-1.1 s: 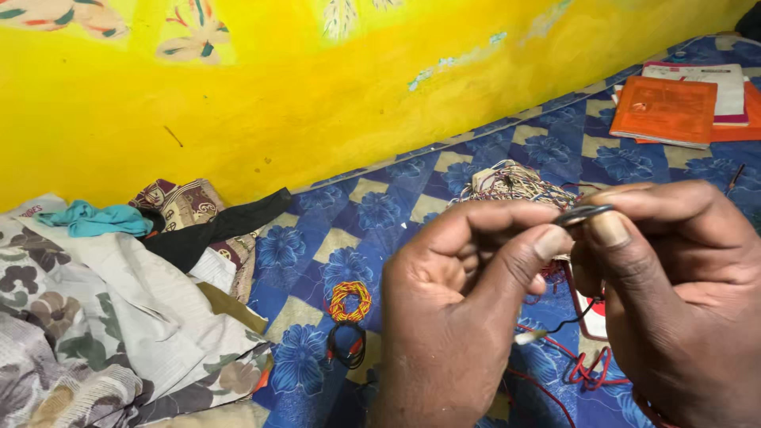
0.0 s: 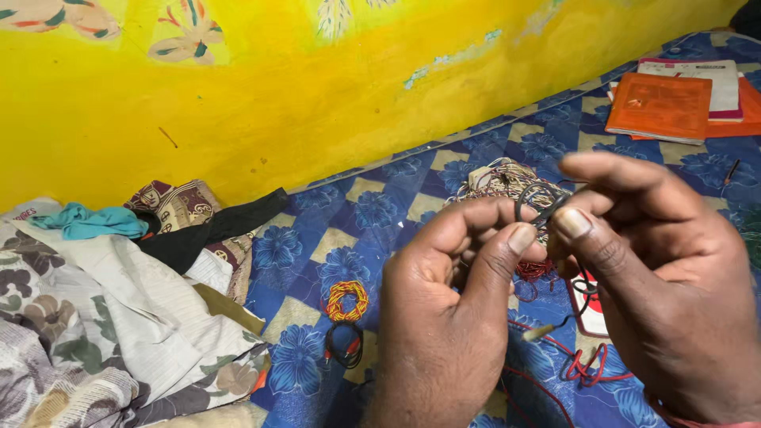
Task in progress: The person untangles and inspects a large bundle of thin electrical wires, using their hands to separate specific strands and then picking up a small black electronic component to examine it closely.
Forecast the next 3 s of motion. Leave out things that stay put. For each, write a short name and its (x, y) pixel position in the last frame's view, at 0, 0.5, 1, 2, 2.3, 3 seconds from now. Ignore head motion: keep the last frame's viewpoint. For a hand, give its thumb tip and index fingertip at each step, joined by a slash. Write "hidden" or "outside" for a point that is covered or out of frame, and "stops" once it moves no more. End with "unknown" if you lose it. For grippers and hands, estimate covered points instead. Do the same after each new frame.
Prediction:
thin black cable with beige plug: (549, 214) (547, 215) (531, 224) (527, 221) (528, 238) (516, 241)
left hand: (523, 228)/(528, 210) (535, 235)/(535, 226) (498, 218)/(517, 223) (456, 208)/(500, 231) (485, 218)/(513, 258) (482, 219)/(512, 232)
right hand: (573, 221)/(570, 175) (567, 217)/(554, 206) (564, 223)/(547, 212) (567, 216)/(549, 211) (567, 225)/(547, 220) (543, 248)/(522, 220)

